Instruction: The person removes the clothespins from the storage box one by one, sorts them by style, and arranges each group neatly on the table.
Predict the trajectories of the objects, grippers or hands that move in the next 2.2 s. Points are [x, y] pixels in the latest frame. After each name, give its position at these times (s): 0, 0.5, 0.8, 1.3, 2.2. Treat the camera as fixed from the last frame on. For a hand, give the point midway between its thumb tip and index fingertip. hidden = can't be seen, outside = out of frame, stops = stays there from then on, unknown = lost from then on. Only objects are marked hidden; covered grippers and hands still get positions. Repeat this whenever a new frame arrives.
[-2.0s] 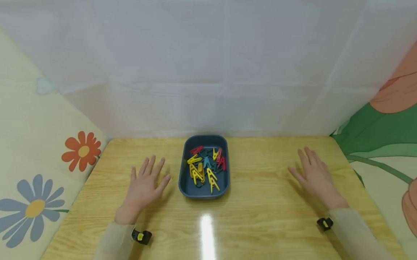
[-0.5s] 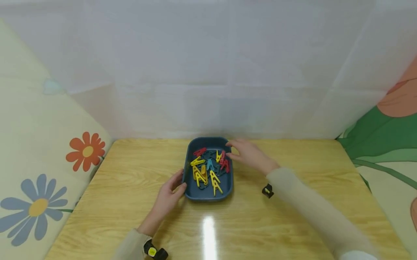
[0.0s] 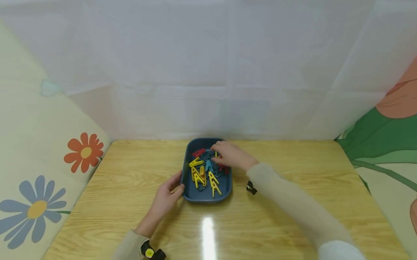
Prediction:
dark green plant clip: [207, 155] [207, 155] [207, 155] [206, 155] [211, 146]
right hand: [198, 155] [196, 157] [198, 158] [197, 157] [203, 149]

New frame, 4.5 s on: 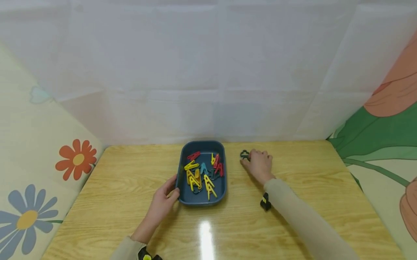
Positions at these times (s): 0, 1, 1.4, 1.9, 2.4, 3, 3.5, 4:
right hand: [231, 159] [228, 152] [218, 151] [204, 158] [196, 175] [195, 187] [194, 189] [192, 185]

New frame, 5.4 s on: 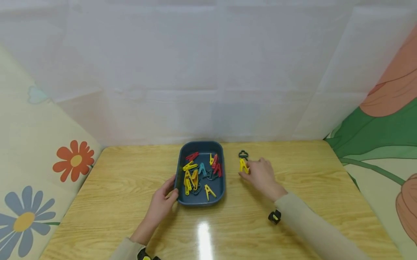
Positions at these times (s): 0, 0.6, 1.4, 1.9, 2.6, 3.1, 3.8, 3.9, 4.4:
right hand: [230, 174] [233, 179] [232, 177] [232, 169] [216, 159] [195, 158] [185, 171] [183, 173] [178, 174]

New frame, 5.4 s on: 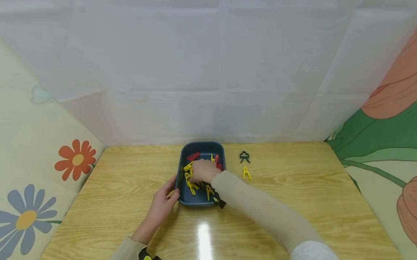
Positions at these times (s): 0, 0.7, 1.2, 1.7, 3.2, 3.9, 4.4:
orange clothespin: [194, 180] [193, 171] hidden hidden [227, 164] [248, 185] [249, 188]
right hand: [181, 177] [184, 175] [188, 176] [189, 176] [215, 169] [235, 191] [235, 194]

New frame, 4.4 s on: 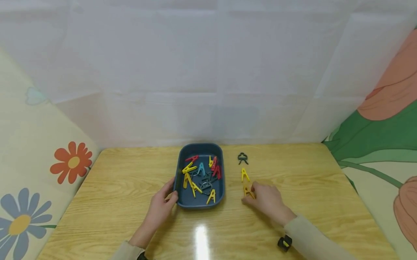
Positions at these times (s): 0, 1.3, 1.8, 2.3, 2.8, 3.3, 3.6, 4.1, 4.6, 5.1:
light blue clothespin: [201, 169] [201, 169] [201, 169] [201, 169] [201, 169] hidden hidden hidden [197, 163] [197, 161]
right hand: [233, 196] [232, 181] [218, 167] [200, 160] [187, 162] [184, 165] [185, 166] [185, 168] [188, 169] [189, 165]

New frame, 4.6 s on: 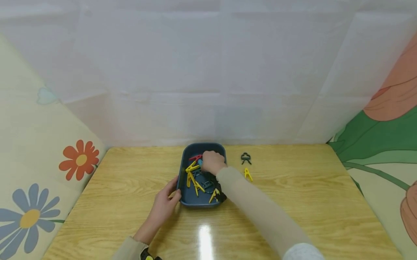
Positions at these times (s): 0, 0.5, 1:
light blue clothespin: [200, 162] [200, 161] [213, 155]
right hand: [191, 168] [193, 164] [203, 161]

